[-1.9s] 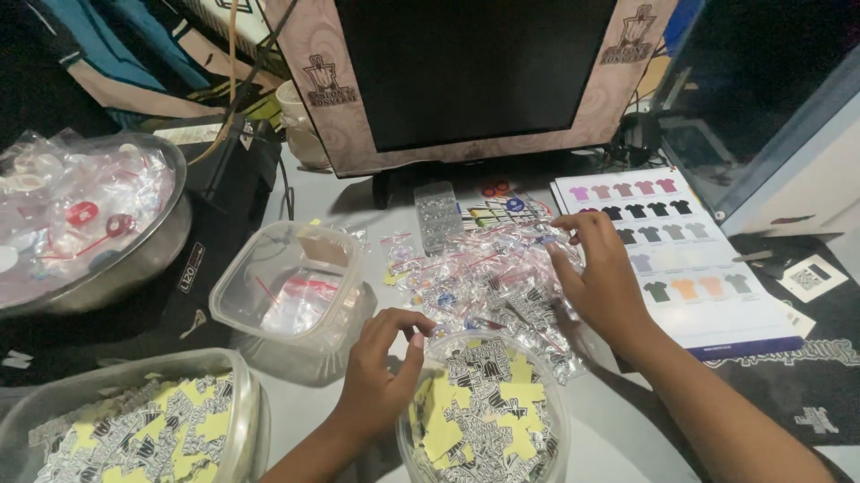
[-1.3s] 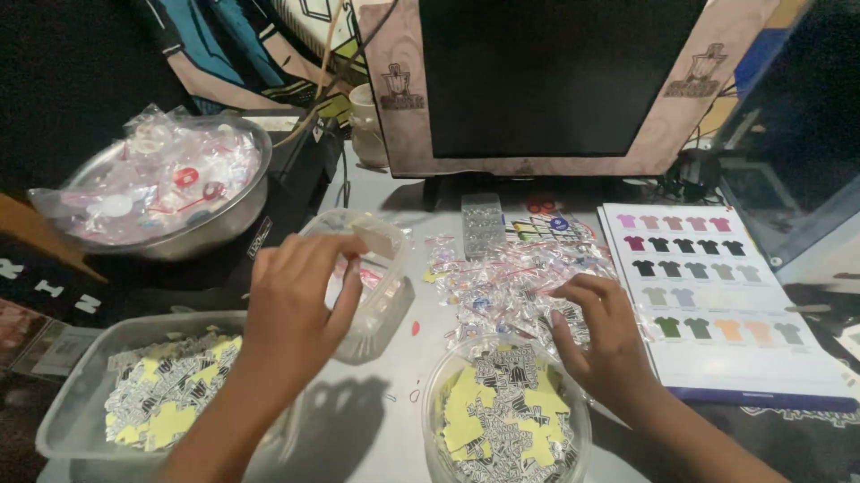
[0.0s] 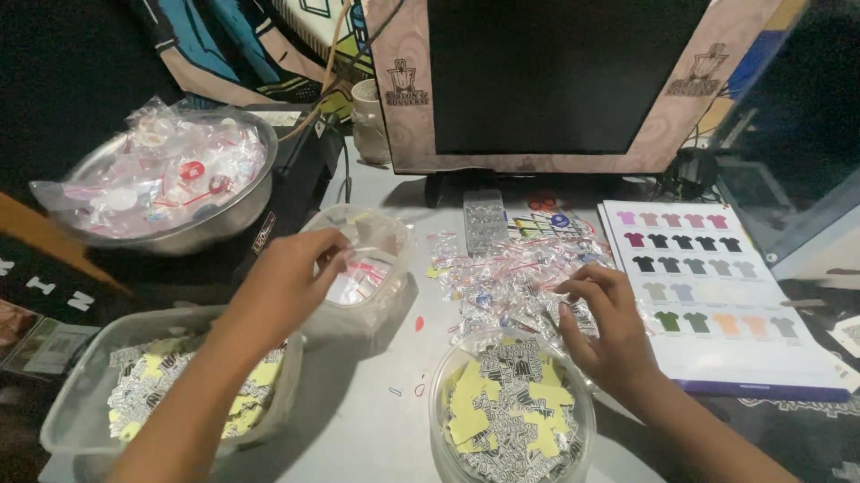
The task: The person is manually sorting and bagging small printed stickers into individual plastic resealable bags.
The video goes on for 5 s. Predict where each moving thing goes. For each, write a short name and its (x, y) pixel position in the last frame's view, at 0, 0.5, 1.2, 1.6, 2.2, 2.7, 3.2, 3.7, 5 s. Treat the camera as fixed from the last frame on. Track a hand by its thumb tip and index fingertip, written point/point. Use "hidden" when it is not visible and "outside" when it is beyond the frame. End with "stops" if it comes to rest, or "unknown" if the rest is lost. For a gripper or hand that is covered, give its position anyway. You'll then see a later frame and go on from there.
small clear zip bag with red seal: (352, 272) (474, 273) hidden hidden hidden (396, 259) (488, 295) (479, 325) (496, 358)
left hand: (347, 260)/(348, 264) (462, 298)/(468, 307) (331, 275)/(340, 278) (299, 286)/(323, 265) (329, 262)/(334, 264) (421, 281)/(410, 291) (496, 319)/(472, 308) (490, 338)/(489, 310) (490, 360)/(475, 364)

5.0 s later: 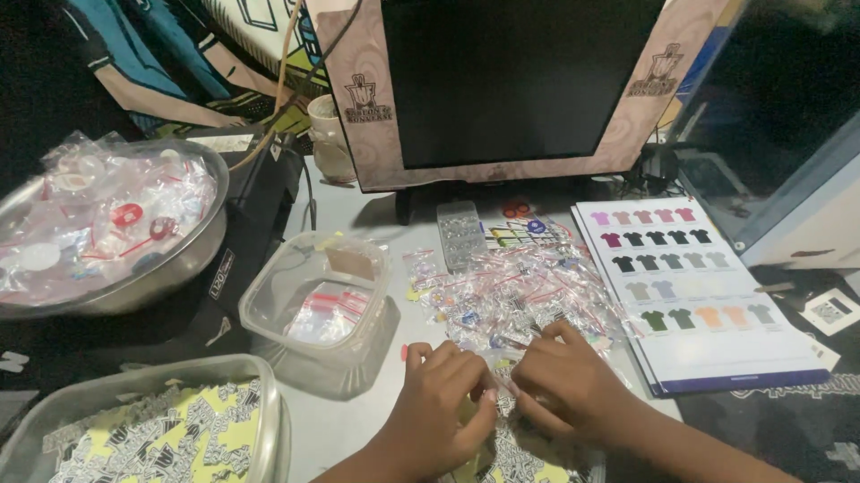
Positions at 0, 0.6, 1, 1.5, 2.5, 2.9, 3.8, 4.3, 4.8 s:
small clear zip bag with red seal: (497, 389) (493, 395) (499, 392) (502, 398) (484, 362) (489, 352) (489, 367) (492, 363) (498, 372)
left hand: (492, 393)/(476, 400) (507, 406)/(489, 402) (498, 393)/(489, 397) (495, 398)/(481, 417) (486, 370)/(483, 323) (477, 354)/(467, 330) (504, 382)/(493, 341) (506, 383)/(497, 338) (501, 378)/(495, 349)
right hand: (511, 387)/(523, 393) (506, 402)/(509, 406) (507, 395)/(506, 401) (510, 402)/(525, 418) (527, 371)/(525, 382) (525, 363)/(524, 331) (509, 389)/(504, 365) (519, 366)/(512, 373) (516, 381)/(498, 365)

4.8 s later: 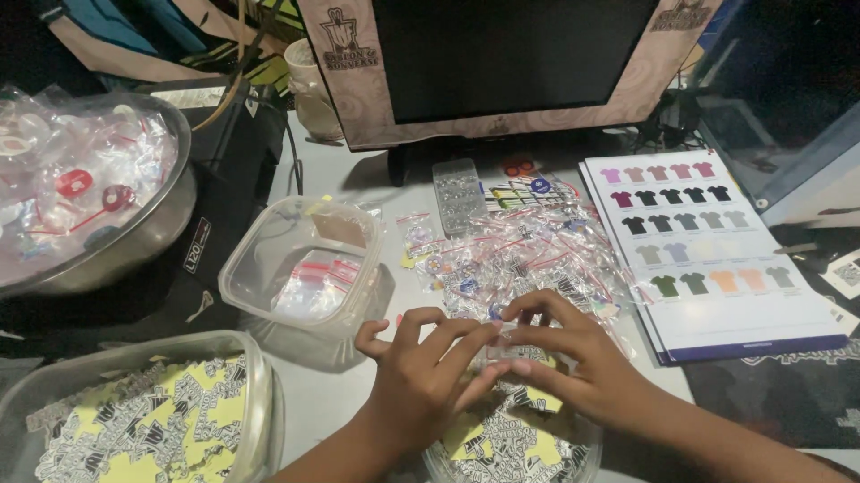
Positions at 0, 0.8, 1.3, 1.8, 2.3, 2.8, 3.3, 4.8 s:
small clear zip bag with red seal: (494, 352) (466, 337) (473, 334) (485, 342) (488, 343) (491, 347) (495, 348) (507, 353)
black-and-white printed sticker: hidden (521, 311) (523, 318) (510, 334) (504, 337) (504, 340) (503, 344) (514, 356)
left hand: (498, 358)/(491, 327) (492, 358)/(481, 305) (495, 358)/(488, 304) (498, 355)/(495, 311) (497, 355)/(496, 312) (501, 362)/(499, 316) (504, 364)/(499, 316) (515, 366)/(512, 329)
right hand: (513, 361)/(495, 343) (540, 304)/(533, 303) (526, 328)/(530, 297) (516, 344)/(520, 335) (520, 331)/(526, 345) (515, 334)/(519, 336) (513, 340)/(519, 342) (515, 353)/(507, 325)

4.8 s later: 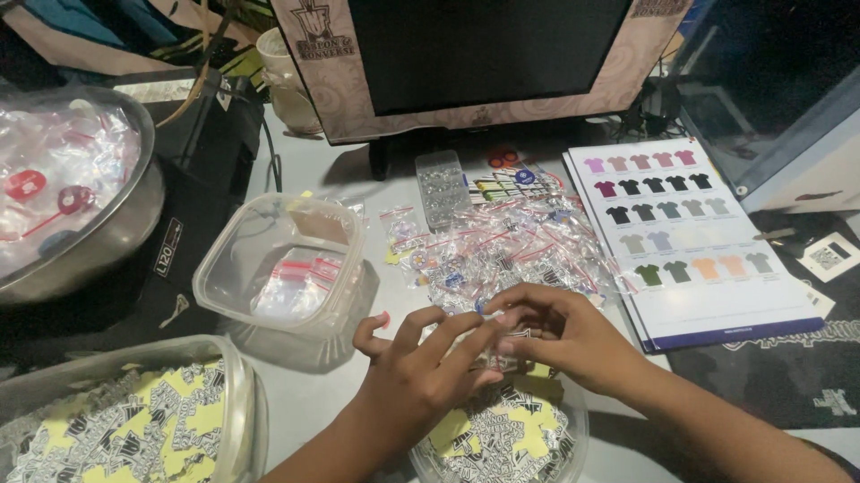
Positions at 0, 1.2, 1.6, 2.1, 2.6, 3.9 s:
small clear zip bag with red seal: (492, 349) (490, 357) (482, 359) (468, 355) (472, 351) (472, 344)
black-and-white printed sticker: (499, 352) hidden (490, 364) (479, 357) (480, 349) (460, 349)
left hand: (500, 363)/(496, 325) (500, 379)/(497, 336) (480, 355)/(476, 350) (469, 347)/(468, 337) (472, 345)/(471, 336) (497, 375)/(473, 307)
right hand: (500, 348)/(492, 320) (495, 360)/(511, 355) (494, 370)/(506, 344) (495, 356)/(493, 349) (502, 345)/(494, 341) (504, 336)/(501, 313)

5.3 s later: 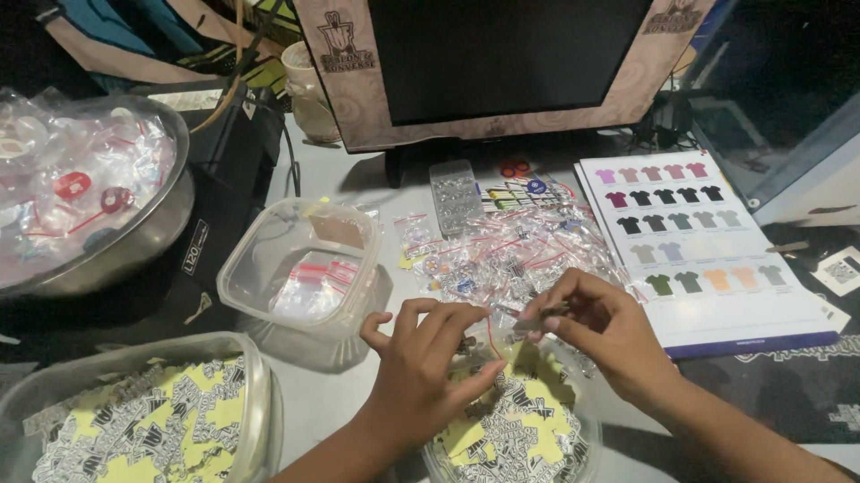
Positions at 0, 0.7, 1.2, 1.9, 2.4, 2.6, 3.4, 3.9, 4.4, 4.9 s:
small clear zip bag with red seal: (476, 343) (491, 356) (487, 364) (492, 363) (488, 355) stops
black-and-white printed sticker: (535, 322) (511, 343) (496, 357) (499, 362) (496, 352) (497, 348) (497, 356) (498, 351) (494, 362) (497, 360)
left hand: (501, 364)/(484, 317) (514, 374)/(491, 331) (517, 377)/(495, 336) (517, 379)/(496, 336) (517, 381)/(488, 325) (489, 361)/(490, 332) (487, 357)/(488, 337) (488, 351)/(488, 330) (488, 350)/(487, 341) (491, 355)/(487, 340)
right hand: (543, 322)/(552, 315) (507, 341)/(528, 331) (495, 352)/(514, 354) (504, 356)/(514, 354) (509, 347)/(512, 348) (509, 342)/(520, 345) (513, 356)/(522, 354) (513, 347)/(518, 344) (504, 358)/(523, 355) (505, 361)/(521, 361)

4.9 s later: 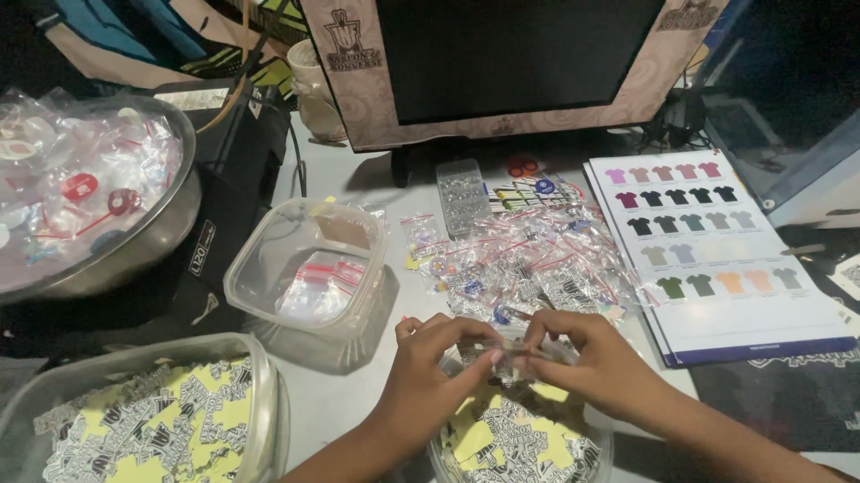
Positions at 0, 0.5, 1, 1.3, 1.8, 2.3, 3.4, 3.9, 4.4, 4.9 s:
small clear zip bag with red seal: (497, 358) (497, 356) (496, 348) (493, 349) (494, 350) (497, 359) (483, 354) stops
printed sticker with yellow backing: hidden hidden hidden hidden hidden hidden (533, 356) (529, 333) (527, 345) (528, 322)
left hand: (501, 359)/(497, 343) (500, 356)/(498, 337) (483, 343)/(488, 324) (485, 344)/(489, 324) (486, 340)/(490, 330) (524, 394)/(519, 326) (514, 377)/(495, 329) stops
right hand: (515, 364)/(531, 364) (524, 353)/(527, 360) (528, 349)/(531, 348) (520, 356)/(531, 357) (523, 345)/(522, 349) (520, 358)/(518, 352) (541, 367)/(530, 338) (539, 331)/(544, 337) (541, 343)/(522, 338) (551, 331)/(534, 332)

